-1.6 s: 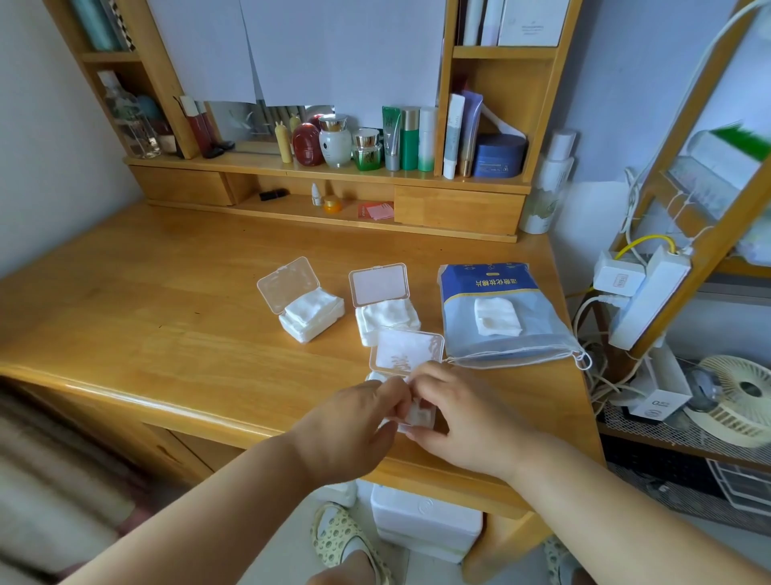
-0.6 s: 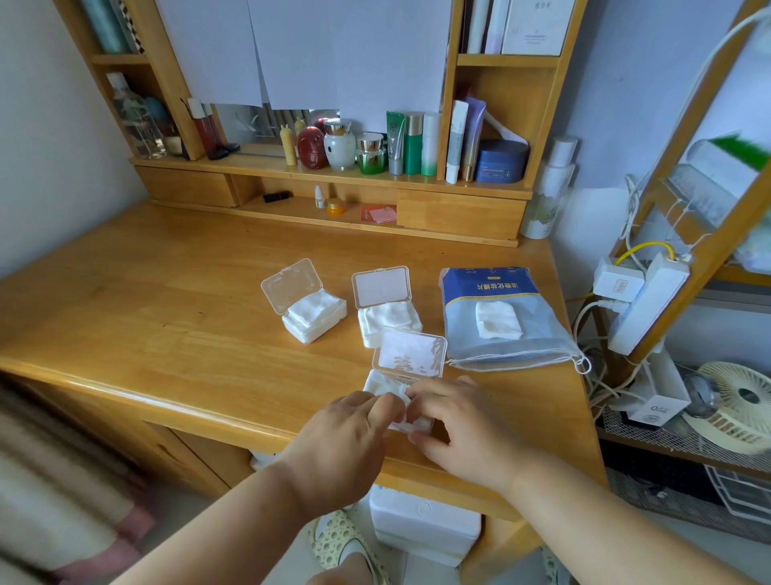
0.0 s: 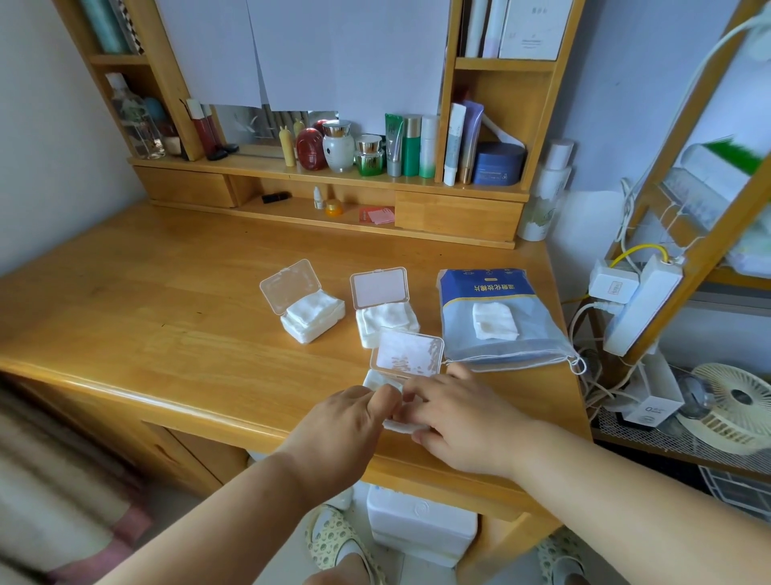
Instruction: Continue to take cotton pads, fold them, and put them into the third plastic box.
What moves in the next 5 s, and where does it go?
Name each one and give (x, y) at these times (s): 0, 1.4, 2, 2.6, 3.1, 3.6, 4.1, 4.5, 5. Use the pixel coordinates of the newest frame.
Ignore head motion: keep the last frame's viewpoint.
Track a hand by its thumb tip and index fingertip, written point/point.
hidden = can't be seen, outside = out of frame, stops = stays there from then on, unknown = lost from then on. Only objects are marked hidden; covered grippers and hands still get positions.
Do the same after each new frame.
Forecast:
white cotton pad: (494, 321) (494, 321) (494, 321) (432, 358) (410, 387) (419, 394) (421, 396) (423, 399) (417, 396)
left hand: (367, 430)/(390, 410) (400, 451)/(384, 416) (395, 438)/(391, 416) (418, 365)/(406, 362) (389, 369)/(394, 367) (400, 368)/(398, 360) (412, 418)/(413, 418) stops
right hand: (408, 427)/(383, 414) (403, 453)/(399, 419) (497, 333)/(497, 308) (454, 373)/(445, 373) (421, 437)/(444, 388) (421, 432)/(422, 396) (425, 427)/(437, 412) (426, 422)/(441, 412) (426, 424)/(445, 420)

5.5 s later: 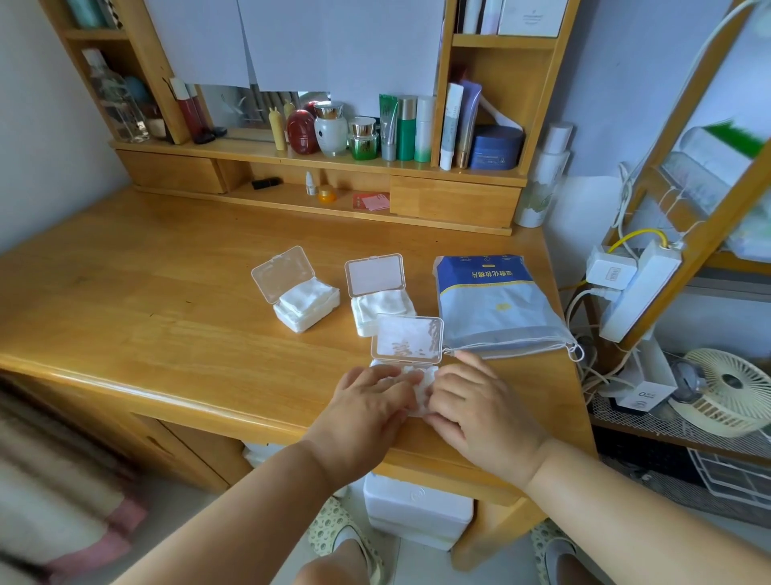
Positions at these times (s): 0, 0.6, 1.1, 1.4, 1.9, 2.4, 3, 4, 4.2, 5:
clear plastic box with patterned lid: (406, 365) (405, 363) (404, 363) (405, 363) (406, 364) (406, 363) (407, 363) (376, 347) stops
blue and white drawstring bag: (496, 306) (496, 306) (496, 306) (496, 306) (496, 306) (496, 306) (496, 306) (507, 292) (504, 285) (502, 297)
white cotton pad: (417, 388) (407, 392) (401, 386) (404, 386) (411, 386) (406, 384) (406, 385) hidden hidden hidden
left hand: (406, 406)/(413, 403) (393, 412)/(392, 408) (392, 408)/(399, 410) (392, 405)/(393, 412) (384, 418)/(408, 398) (390, 420)/(413, 404) (397, 416)/(418, 386) (479, 354)/(486, 334) (470, 302)/(481, 278) (450, 316)/(494, 294)
right hand: (425, 409)/(435, 412) (427, 416)/(410, 393) (427, 410)/(402, 394) (430, 414)/(407, 405) (438, 415)/(419, 393) (430, 421)/(418, 408) (419, 423)/(407, 385) (525, 345)/(510, 296) (530, 336)/(512, 318) (531, 334)/(533, 324)

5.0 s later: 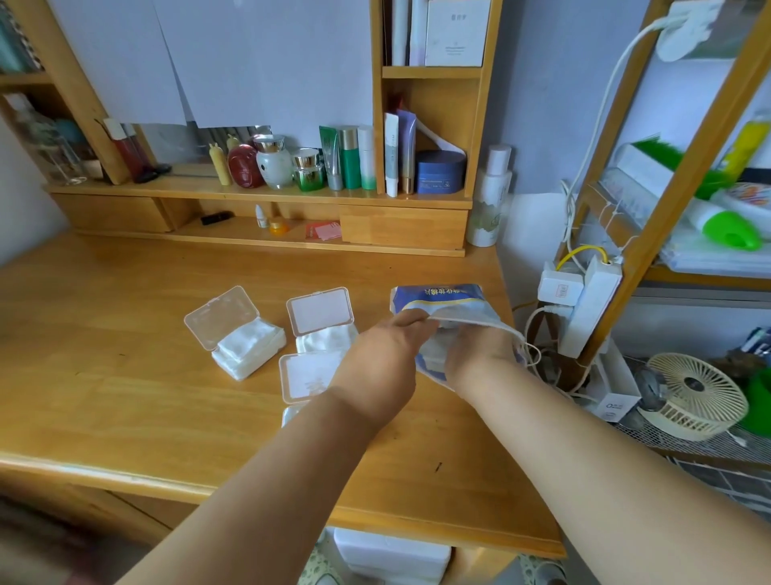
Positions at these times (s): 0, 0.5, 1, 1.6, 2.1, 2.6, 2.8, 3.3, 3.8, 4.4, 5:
clear plastic box with patterned lid: (304, 391) (304, 391) (304, 391) (304, 391) (309, 400) (307, 400) (310, 402) (310, 402) (315, 397) (317, 410) (319, 406)
white cotton pad: hidden (468, 351) (398, 430) (311, 427) (305, 440) (291, 428) (292, 424) (288, 425) (302, 429) (319, 434) (327, 431)
left hand: (391, 354)/(436, 326) (407, 351)/(437, 333) (387, 422)/(382, 404) (283, 412)/(301, 406) (306, 423)/(306, 415) (282, 468)/(289, 473) (267, 491)/(286, 483) (269, 505)/(294, 487) (272, 492)/(293, 484) (285, 467)/(294, 460) (318, 473)/(319, 440)
right hand: (484, 361)/(487, 349) (481, 360)/(466, 353) (411, 420)/(403, 417) (323, 450)/(325, 443) (316, 420)/(283, 411) (306, 444)/(304, 450) (309, 437)/(300, 437) (316, 448)/(292, 447) (301, 436)/(294, 435) (341, 415)/(327, 390) (333, 476)/(331, 428)

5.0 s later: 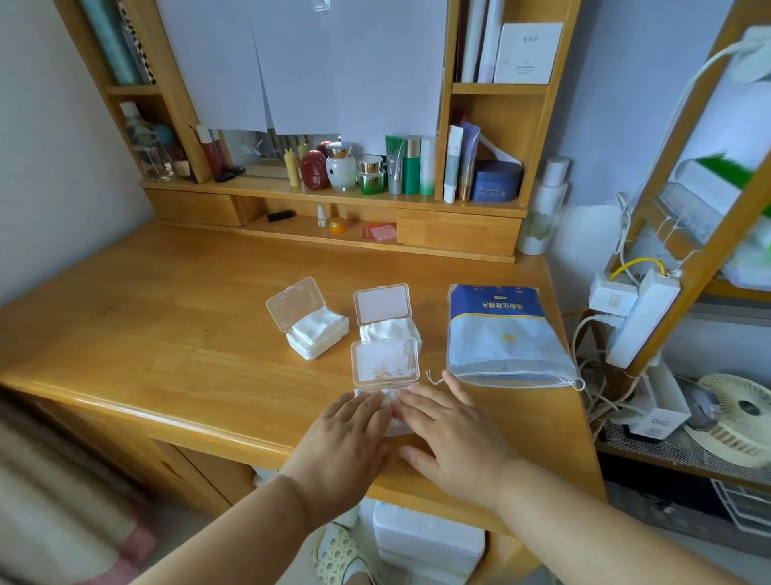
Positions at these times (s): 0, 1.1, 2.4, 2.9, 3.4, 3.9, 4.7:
white cotton pad: hidden hidden hidden (520, 356) (499, 411) (390, 401) (391, 403)
left hand: (384, 445)/(383, 418) (395, 437)/(406, 416) (467, 334)/(495, 307) (475, 347)/(500, 332) (476, 416)/(452, 383) (374, 384)/(376, 384) (397, 461)/(392, 418)
right hand: (398, 448)/(394, 408) (422, 437)/(418, 433) (499, 355)/(490, 375) (517, 374)/(511, 371) (505, 417)/(523, 413) (398, 386)/(413, 366) (406, 401)/(398, 396)

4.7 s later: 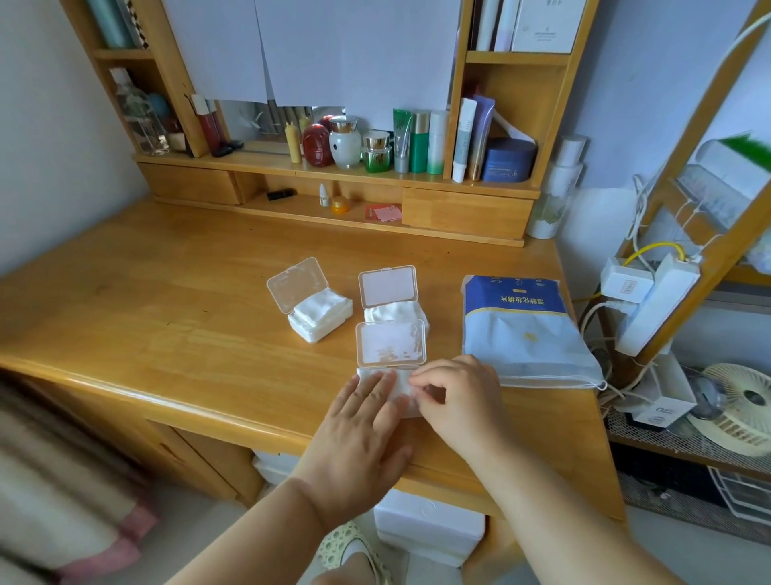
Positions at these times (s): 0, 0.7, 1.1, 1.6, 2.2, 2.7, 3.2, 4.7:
blue and white drawstring bag: (524, 332) (524, 332) (525, 309) (527, 314) (523, 326) stops
small stack of white cotton pads: hidden hidden hidden hidden hidden (551, 375) (556, 399) (545, 406)
left hand: (404, 447)/(398, 403) (461, 416)/(459, 387) (489, 331)/(504, 310) (478, 298)/(504, 272) (490, 341)/(527, 315) (495, 349)/(520, 329) (573, 407)/(549, 403) (495, 402)/(497, 423)
right hand: (413, 386)/(404, 381) (529, 412)/(522, 384) (551, 381)/(536, 343) (541, 359)/(531, 353) (522, 340)/(527, 337) (558, 377)/(563, 396) (568, 409)/(528, 376) (540, 404)/(532, 388)

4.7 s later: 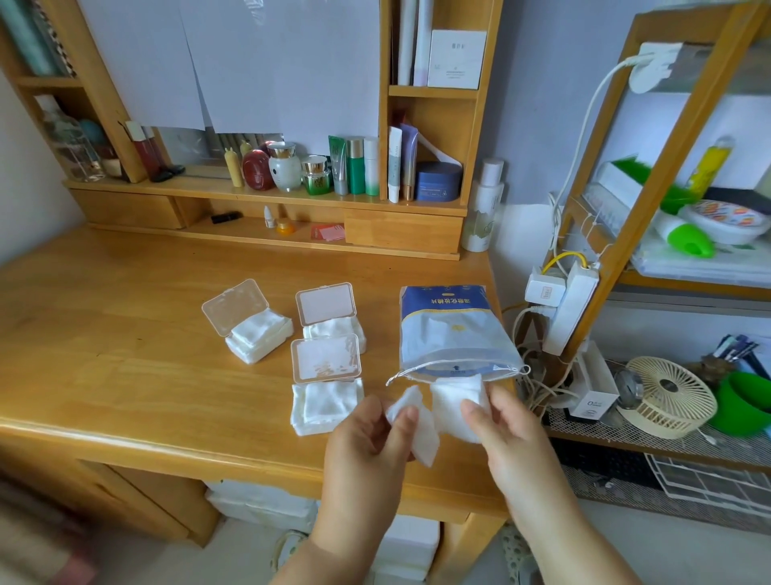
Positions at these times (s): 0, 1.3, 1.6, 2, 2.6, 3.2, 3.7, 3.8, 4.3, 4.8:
clear plastic box with patterned lid: (328, 384) (328, 384) (328, 384) (328, 384) (323, 379) (326, 384) (354, 397) stops
small stack of white cotton pads: (455, 406) (347, 414) (341, 392) (329, 397) (334, 411) (335, 405) (358, 408) (357, 415) (354, 423) (348, 421)
left hand: (410, 407)/(413, 426) (376, 456)/(381, 450) (325, 398)/(308, 379) (311, 390)/(318, 389) (324, 413)/(331, 407) (324, 435)/(328, 412) (350, 450)/(363, 426) (339, 451)/(342, 425) (331, 436)/(328, 434) (336, 436)/(327, 443)
right hand: (452, 405)/(446, 391) (348, 417)/(339, 430) (348, 384)/(342, 368) (333, 375)/(349, 357) (350, 395)/(336, 397) (336, 431)/(331, 397) (366, 451)/(336, 411) (372, 460)/(341, 412) (351, 467)/(337, 426) (354, 464)/(350, 442)

